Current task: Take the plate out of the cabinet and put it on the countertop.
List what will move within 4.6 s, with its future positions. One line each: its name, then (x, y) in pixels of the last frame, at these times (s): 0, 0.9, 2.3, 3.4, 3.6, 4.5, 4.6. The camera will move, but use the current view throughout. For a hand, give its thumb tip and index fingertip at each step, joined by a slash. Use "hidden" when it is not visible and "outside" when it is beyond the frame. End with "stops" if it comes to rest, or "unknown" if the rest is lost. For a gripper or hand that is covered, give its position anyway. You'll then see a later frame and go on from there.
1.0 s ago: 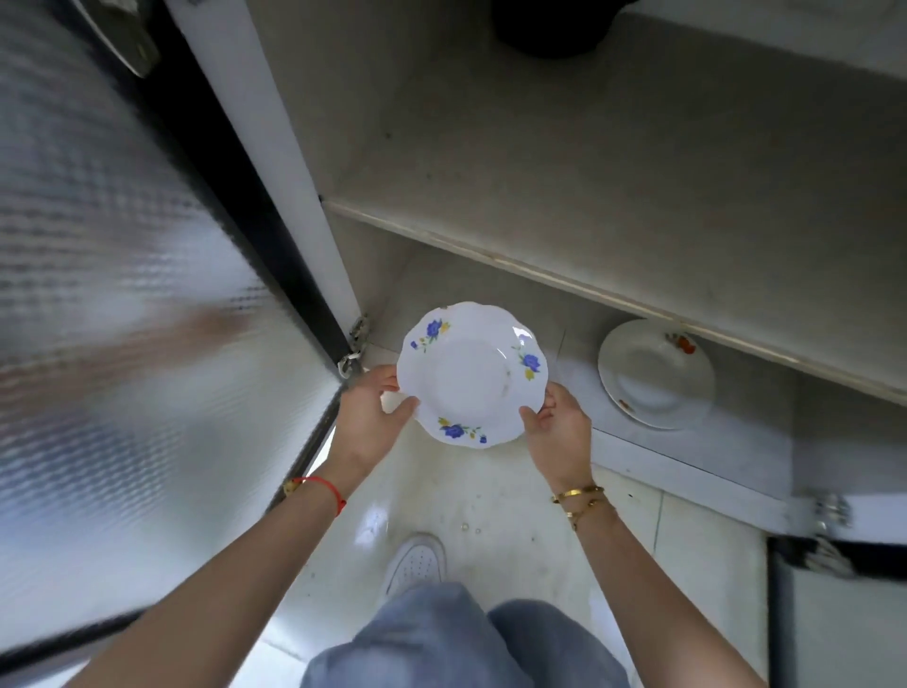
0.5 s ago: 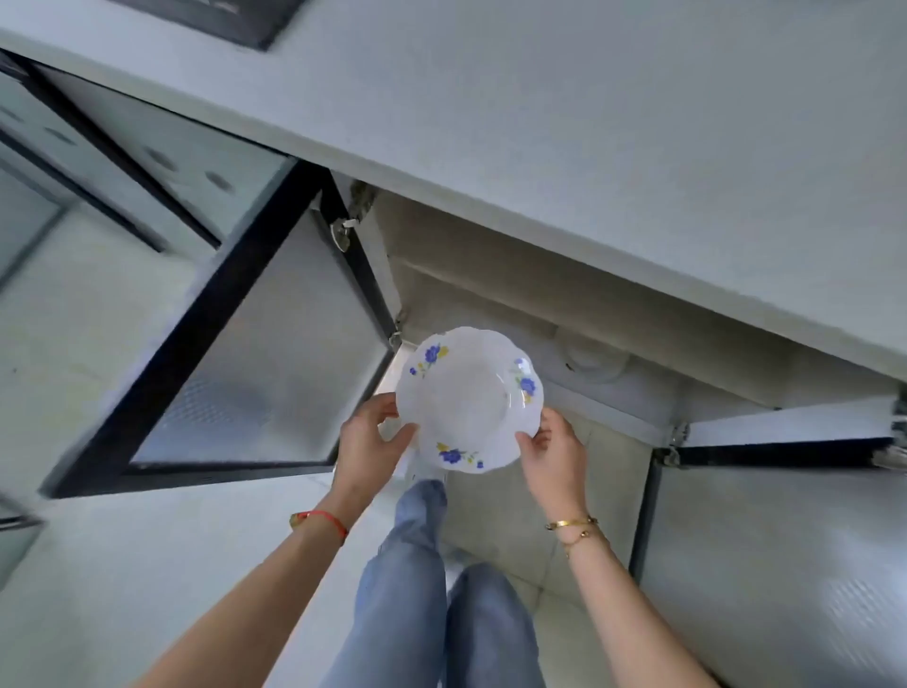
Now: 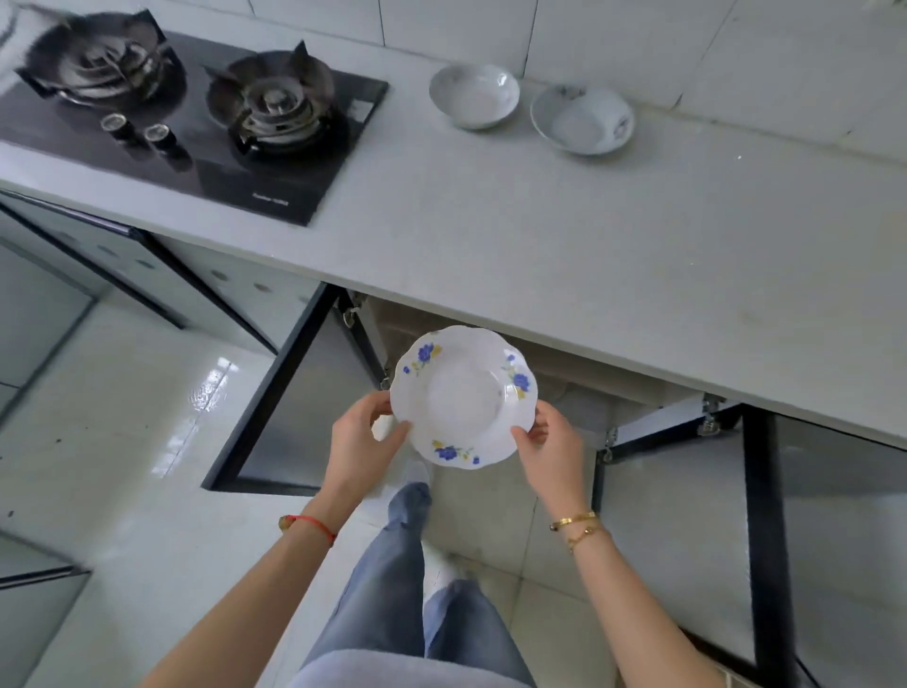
white scalloped plate with blue flowers: (463, 397) (438, 190) stops
left hand: (407, 422)/(401, 400) (392, 195)/(387, 185) (402, 165)/(406, 141) (507, 463)/(511, 429) (515, 462)/(516, 432) (503, 397)/(501, 387) (506, 391)/(504, 381)
right hand: (514, 429)/(519, 408) (478, 214)/(481, 209) (553, 220)/(569, 198) (696, 518)/(705, 487) (683, 511)/(692, 483) (569, 416)/(577, 408) (567, 411)/(574, 403)

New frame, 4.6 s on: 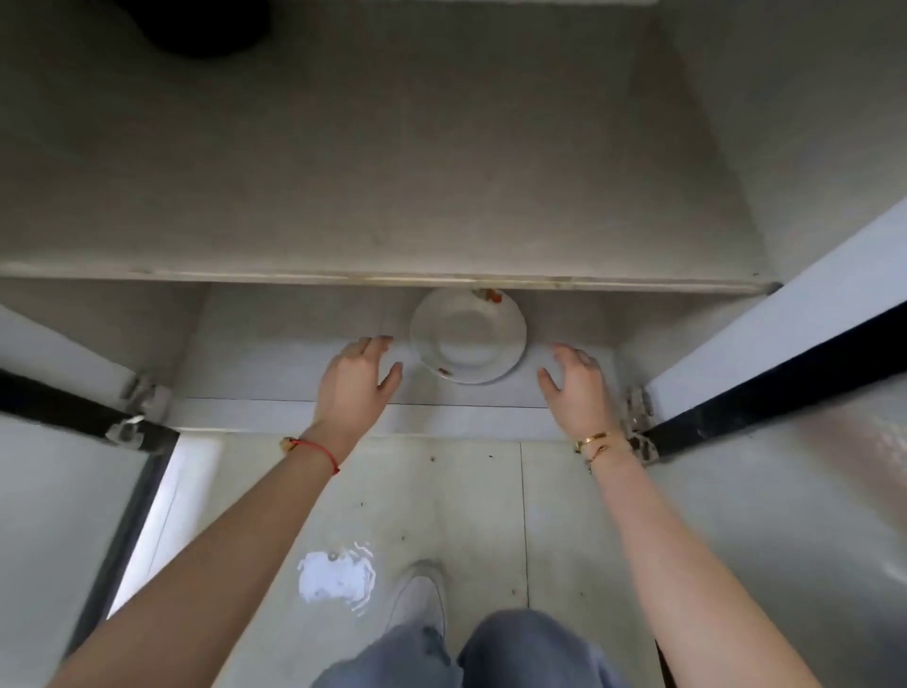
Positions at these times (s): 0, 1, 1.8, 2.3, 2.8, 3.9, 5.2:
white round plate with red flowers: (468, 335) (465, 355) (468, 380) hidden hidden hidden hidden
left hand: (397, 366)/(389, 346) (419, 377)/(413, 360) (401, 427)/(386, 397) unknown
right hand: (543, 373)/(553, 354) (510, 373)/(513, 362) (540, 431)/(543, 417) unknown

